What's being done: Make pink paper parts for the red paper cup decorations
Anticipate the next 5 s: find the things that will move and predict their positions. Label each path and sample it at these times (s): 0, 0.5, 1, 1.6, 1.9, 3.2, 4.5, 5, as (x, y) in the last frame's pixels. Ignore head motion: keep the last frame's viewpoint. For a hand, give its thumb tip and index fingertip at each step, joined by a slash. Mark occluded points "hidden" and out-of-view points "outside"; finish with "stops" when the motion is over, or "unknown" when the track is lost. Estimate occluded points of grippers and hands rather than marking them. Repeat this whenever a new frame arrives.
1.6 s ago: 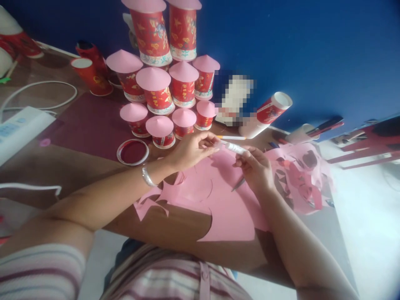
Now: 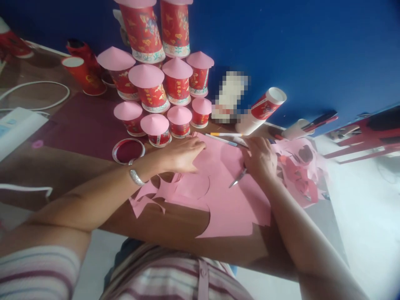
small pink paper cone: (211, 157) (209, 159) (210, 158) (210, 151) (213, 148) (212, 161) stops
left hand: (193, 167)/(199, 155) (195, 166)/(200, 153) (198, 166)/(202, 152) (211, 144)/(205, 144) (214, 143)/(206, 144) unknown
right hand: (241, 146)/(237, 140) (209, 168)/(211, 155) (210, 168)/(210, 154) (214, 156)/(220, 159) (221, 153)/(223, 157) (213, 157)/(220, 146) (207, 162)/(212, 146) (207, 163)/(211, 146)

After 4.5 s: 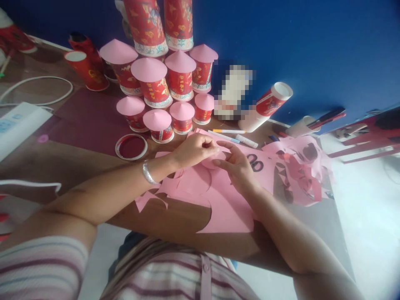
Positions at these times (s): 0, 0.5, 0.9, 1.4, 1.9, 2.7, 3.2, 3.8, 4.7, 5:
small pink paper cone: (213, 157) (213, 158) (213, 158) (213, 159) (216, 155) (213, 158) (218, 155) (217, 154) (219, 149) (219, 148)
left hand: (218, 149)/(207, 156) (219, 148)/(205, 154) (220, 149)/(205, 155) (220, 154)/(211, 159) (220, 152)/(215, 156) (222, 152)/(210, 154) (223, 151)/(210, 153) (223, 151)/(210, 151) (217, 138)/(208, 143) (215, 137)/(208, 142)
right hand: (210, 158)/(215, 143) (210, 160)/(213, 143) (211, 158)/(214, 144) (212, 159)/(216, 144) (224, 148)/(221, 146) (225, 147)/(227, 164) (214, 158)/(219, 162) (214, 156)/(216, 161) (233, 144)/(231, 156) (231, 144)/(223, 154)

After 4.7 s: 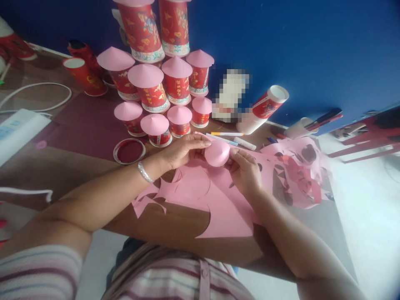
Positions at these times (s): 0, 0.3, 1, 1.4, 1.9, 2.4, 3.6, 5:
left hand: (215, 142)/(207, 146) (212, 141)/(206, 145) (211, 145)/(202, 148) (211, 146)/(202, 148) (211, 146)/(202, 148) (209, 143)/(201, 146) (214, 151)/(206, 151) (214, 151)/(206, 150)
right hand: (230, 147)/(230, 159) (229, 148)/(222, 157) (220, 154)/(220, 159) (214, 158)/(212, 157) (220, 155)/(217, 160) (228, 148)/(223, 159) (216, 158)/(215, 160) (216, 158)/(216, 162)

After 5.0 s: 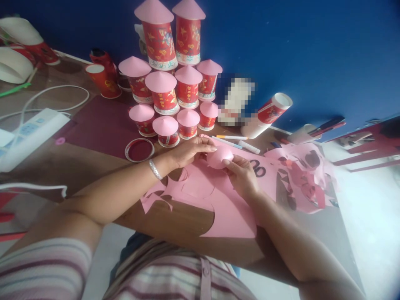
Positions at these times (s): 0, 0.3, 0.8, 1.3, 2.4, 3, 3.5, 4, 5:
small pink paper cone: (220, 157) (221, 156) (221, 152) (185, 152) (144, 153) (210, 160) (214, 156) stops
left hand: (220, 152)/(212, 152) (221, 155)/(214, 154) (223, 148)/(213, 150) (186, 152)/(182, 150) (140, 152)/(138, 147) (207, 158)/(204, 154) (213, 153)/(210, 150) (211, 154)/(207, 151) (211, 156)/(206, 150)
right hand: (222, 159)/(221, 163) (223, 159)/(221, 162) (222, 160)/(221, 157) (216, 165)/(213, 159) (207, 173)/(200, 170) (214, 163)/(213, 167) (226, 156)/(224, 163) (227, 152)/(227, 166) (227, 152)/(225, 166)

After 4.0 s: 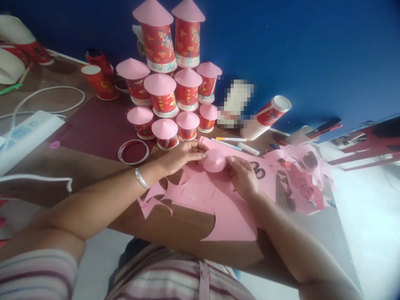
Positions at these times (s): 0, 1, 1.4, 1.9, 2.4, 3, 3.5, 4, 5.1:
small pink paper cone: (214, 161) (214, 161) (213, 161) (214, 163) (215, 165) (214, 161) (216, 161) (192, 156) (147, 155)
white paper cup rim ring: (133, 152) (133, 152) (133, 152) (133, 152) (133, 152) (133, 152) (133, 152) (133, 152) (129, 144)
left hand: (211, 157)/(207, 153) (211, 159)/(206, 153) (211, 159)/(206, 153) (213, 162)/(208, 155) (214, 164)/(210, 157) (212, 161)/(206, 154) (212, 161)/(206, 155) (188, 160)/(185, 153) (139, 156)/(141, 150)
right hand: (227, 155)/(227, 168) (227, 155)/(225, 168) (226, 157)/(223, 168) (215, 165)/(218, 171) (216, 164)/(217, 170) (226, 157)/(225, 166) (229, 156)/(226, 166) (217, 163)/(213, 165) (211, 171)/(207, 170)

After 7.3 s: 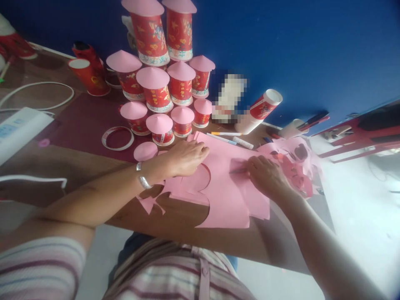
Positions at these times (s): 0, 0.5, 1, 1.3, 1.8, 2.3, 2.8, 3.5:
black-handled scissors: (247, 170) (245, 164) (235, 165) (235, 165) (238, 164) (242, 160) (247, 161) (247, 161)
pink paper sheet with curved cutouts: (217, 187) (217, 180) (217, 180) (217, 181) (217, 181) (217, 181) (215, 179) (214, 179)
left hand: (192, 159)/(199, 157) (188, 150)/(193, 155) (183, 151)/(188, 152) (183, 152)/(189, 153) (197, 164)/(201, 171) (180, 154)/(189, 158) (185, 152)/(190, 158) (186, 157)/(190, 163)
right hand: (256, 168)/(246, 168) (247, 162)/(239, 163) (237, 165)/(230, 160) (237, 167)/(233, 162) (246, 166)/(239, 167) (248, 161)/(245, 165) (227, 171)/(226, 173) (236, 163)/(230, 165)

